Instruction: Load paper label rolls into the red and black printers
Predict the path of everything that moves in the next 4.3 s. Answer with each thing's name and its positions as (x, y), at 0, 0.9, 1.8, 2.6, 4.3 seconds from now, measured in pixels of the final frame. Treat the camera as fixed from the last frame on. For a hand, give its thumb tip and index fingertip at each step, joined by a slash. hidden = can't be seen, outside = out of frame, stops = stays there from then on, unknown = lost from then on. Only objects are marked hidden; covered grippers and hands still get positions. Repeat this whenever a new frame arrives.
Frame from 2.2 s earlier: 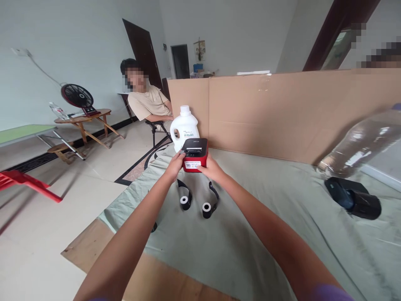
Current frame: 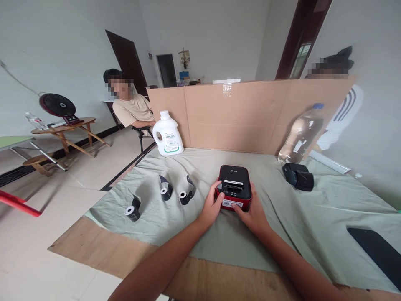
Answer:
red label printer: (234, 188) (234, 188) (235, 188) (232, 189) (225, 181)
black label roll: hidden hidden hidden (232, 179) (165, 163)
right hand: (234, 203)/(251, 181) (234, 203)/(249, 181) (234, 203)/(249, 182) (252, 186)/(248, 174) (172, 163)/(173, 160)

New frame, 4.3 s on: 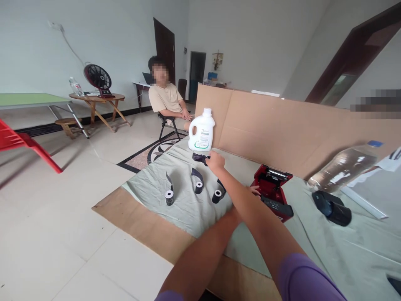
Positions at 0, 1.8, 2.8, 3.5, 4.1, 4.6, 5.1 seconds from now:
red label printer: (273, 194) (280, 191) (274, 198) (275, 200) stops
black label roll: (169, 196) (261, 204) (270, 200) (272, 200) hidden hidden hidden
right hand: (208, 161)/(209, 157) (276, 201)/(268, 197) (272, 194)/(268, 190) (293, 183)/(286, 182) (287, 198)/(284, 188) (285, 202)/(283, 189) (287, 203)/(286, 188)

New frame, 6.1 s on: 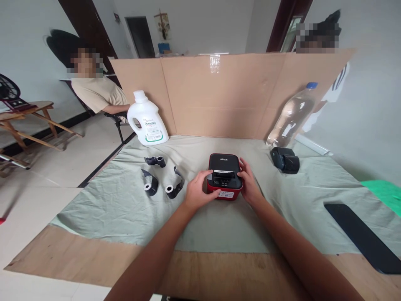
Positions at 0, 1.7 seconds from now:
left hand: (218, 191)/(212, 173) (145, 172)/(141, 163)
right hand: (237, 174)/(239, 160) (243, 180)/(239, 168)

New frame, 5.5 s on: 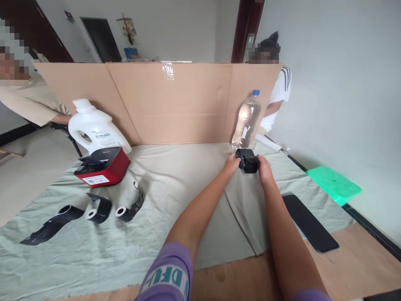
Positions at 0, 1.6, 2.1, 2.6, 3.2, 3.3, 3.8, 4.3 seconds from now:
black label printer: (247, 161) (183, 183) (184, 182) (184, 182) (184, 182) (184, 183) (184, 183) (183, 180)
left hand: (240, 159)/(239, 152) (170, 187)/(174, 176) (170, 190)/(175, 176) (167, 190)/(175, 176) (166, 185)/(177, 180) (167, 185)/(177, 181) (173, 182)/(174, 175) (175, 184)/(176, 174)
right hand: (260, 155)/(255, 155) (195, 184)/(194, 177) (198, 191)/(195, 177) (197, 191)/(194, 177) (197, 192)/(194, 177) (197, 192)/(194, 177) (198, 188)/(193, 177) (194, 167)/(191, 160)

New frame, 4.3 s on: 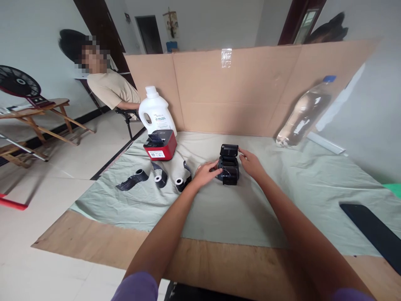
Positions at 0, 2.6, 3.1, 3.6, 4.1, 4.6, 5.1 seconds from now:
black label roll: (160, 178) (160, 178) (167, 162) (220, 156) (225, 163) (222, 164) (208, 166)
right hand: (241, 156)/(236, 150) (160, 182)/(157, 183) (165, 157)/(168, 158) (225, 149)/(224, 152) (229, 155)/(224, 157) (225, 156)/(221, 159) (216, 156)/(214, 160)

